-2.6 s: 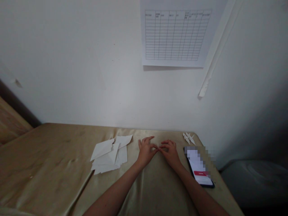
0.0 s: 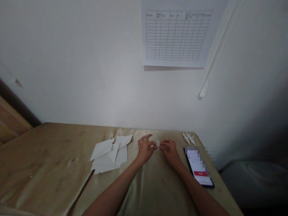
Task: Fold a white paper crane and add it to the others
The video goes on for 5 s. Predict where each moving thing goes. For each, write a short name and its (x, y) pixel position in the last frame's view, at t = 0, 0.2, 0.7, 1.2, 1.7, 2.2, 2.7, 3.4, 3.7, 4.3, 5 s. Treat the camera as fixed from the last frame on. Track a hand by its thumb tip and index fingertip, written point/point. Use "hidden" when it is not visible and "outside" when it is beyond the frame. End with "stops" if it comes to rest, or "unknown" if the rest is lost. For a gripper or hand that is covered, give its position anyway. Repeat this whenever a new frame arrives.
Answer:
left hand: (156, 147)/(156, 146) (155, 146)/(156, 144) (156, 146)/(156, 146) (159, 149)/(158, 146) (156, 148)/(157, 147) (157, 149)/(158, 148) (158, 151)/(158, 152) (157, 152)/(159, 150) (157, 152)/(160, 148) (157, 152)/(157, 142) (158, 154)/(159, 151)

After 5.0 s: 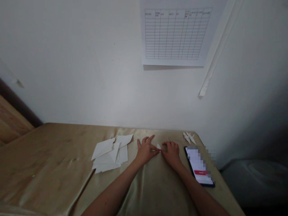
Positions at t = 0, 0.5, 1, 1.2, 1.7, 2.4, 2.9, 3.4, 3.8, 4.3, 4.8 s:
left hand: (159, 153)/(160, 151) (158, 148)/(159, 145) (159, 152)/(159, 144) (159, 152)/(159, 143) (158, 152)/(159, 143) (158, 152)/(159, 145) (158, 150)/(158, 146) (158, 149)/(158, 148) (158, 152)/(158, 150) stops
right hand: (163, 150)/(163, 145) (163, 149)/(163, 145) (163, 149)/(162, 144) (162, 149)/(161, 144) (162, 149)/(161, 144) (162, 149)/(161, 145) (163, 149)/(161, 145) (161, 148)/(160, 149) (163, 150)/(159, 150) stops

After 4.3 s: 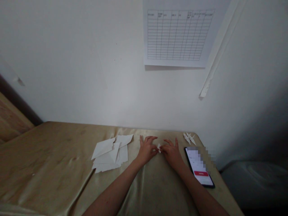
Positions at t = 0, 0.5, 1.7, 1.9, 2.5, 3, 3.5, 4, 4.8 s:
left hand: (158, 152)/(159, 152) (157, 153)/(159, 151) (157, 152)/(159, 151) (157, 152)/(159, 151) (156, 150)/(157, 146) (156, 148)/(156, 144) (156, 145)/(156, 141) (155, 146)/(156, 142) (157, 149)/(157, 148)
right hand: (164, 150)/(159, 151) (163, 149)/(159, 151) (162, 151)/(160, 150) (161, 151)/(160, 151) (162, 150)/(162, 148) (162, 150)/(160, 148) (164, 147)/(164, 147) (164, 148)/(164, 149) (161, 149)/(160, 149)

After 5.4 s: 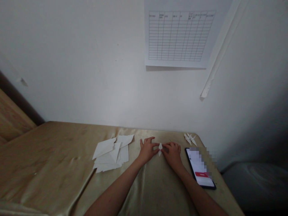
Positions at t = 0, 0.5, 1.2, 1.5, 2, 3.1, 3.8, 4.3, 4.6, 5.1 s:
left hand: (159, 150)/(160, 145) (159, 150)/(161, 148) (159, 150)/(161, 147) (158, 150)/(159, 148) (158, 150)/(159, 150) (159, 153)/(160, 152) stops
right hand: (163, 149)/(162, 146) (163, 149)/(162, 147) (164, 149)/(162, 147) (164, 149)/(162, 147) (164, 149)/(162, 149) (165, 150)/(160, 151) stops

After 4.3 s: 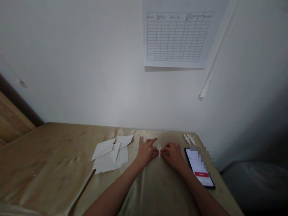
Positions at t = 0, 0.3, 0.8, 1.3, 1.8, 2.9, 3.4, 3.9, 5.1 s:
small folded white paper: (159, 151) (160, 150) (160, 151) (159, 151) (160, 150) (161, 145) (161, 146) (161, 149) (160, 152)
left hand: (159, 154)/(159, 153) (159, 153)/(160, 152) (159, 153)/(160, 152) (158, 153)/(158, 152) (158, 153)/(158, 145) (159, 147)/(160, 144) (159, 148)/(160, 146) (159, 149)/(159, 148) (159, 150)/(159, 149)
right hand: (162, 153)/(161, 152) (162, 151)/(161, 151) (161, 152)/(161, 151) (162, 151)/(162, 149) (162, 151)/(161, 146) (161, 146)/(161, 145) (161, 147)/(161, 147) stops

